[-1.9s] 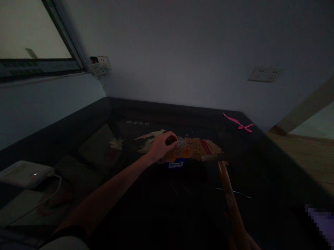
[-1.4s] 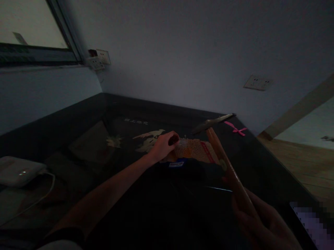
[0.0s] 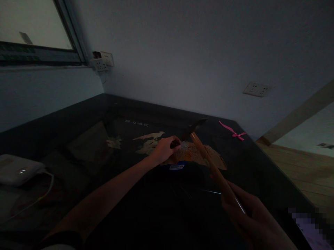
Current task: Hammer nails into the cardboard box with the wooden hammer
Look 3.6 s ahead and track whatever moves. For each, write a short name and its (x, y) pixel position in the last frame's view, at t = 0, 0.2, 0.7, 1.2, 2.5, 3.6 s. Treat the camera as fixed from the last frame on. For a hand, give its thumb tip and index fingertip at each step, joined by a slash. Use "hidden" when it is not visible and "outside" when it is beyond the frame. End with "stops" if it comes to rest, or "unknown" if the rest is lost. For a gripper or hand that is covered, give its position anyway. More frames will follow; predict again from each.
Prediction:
hammer with wooden handle: (209, 161) (206, 163) (212, 159) (208, 161) (204, 167) (207, 164)

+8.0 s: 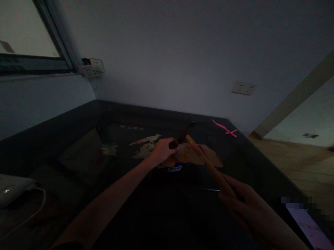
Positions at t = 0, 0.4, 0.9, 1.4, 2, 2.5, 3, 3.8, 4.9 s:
hammer with wooden handle: (206, 161) (209, 161) (210, 159) (206, 165) (210, 161) (205, 164) (207, 164) (209, 164) (204, 168)
right hand: (216, 191)/(209, 173) (219, 195)/(214, 174) (220, 193)/(213, 174) (217, 197)/(210, 178) (218, 195)/(213, 176) (215, 198)/(209, 178) (216, 196)/(211, 178) (216, 196)/(212, 178) (215, 199)/(209, 180)

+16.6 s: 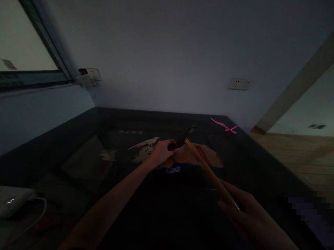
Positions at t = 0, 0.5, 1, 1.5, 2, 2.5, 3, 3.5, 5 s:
hammer with wooden handle: (205, 165) (203, 168) (205, 165) (205, 164) (206, 169) (229, 169) (248, 178) (226, 164) (224, 164)
left hand: (176, 150)/(177, 147) (176, 150)/(178, 146) (176, 150)/(177, 147) (177, 149)/(177, 147) (176, 150)/(178, 147) (178, 149)/(178, 147) (169, 133)/(172, 133) (178, 149)/(178, 147) (179, 149)/(179, 145)
right hand: (217, 197)/(211, 179) (218, 198)/(212, 180) (217, 197)/(211, 179) (216, 198)/(212, 180) (217, 201)/(215, 186) (238, 219)/(220, 195) (248, 228)/(229, 201) (233, 205)/(227, 186) (232, 203)/(226, 185)

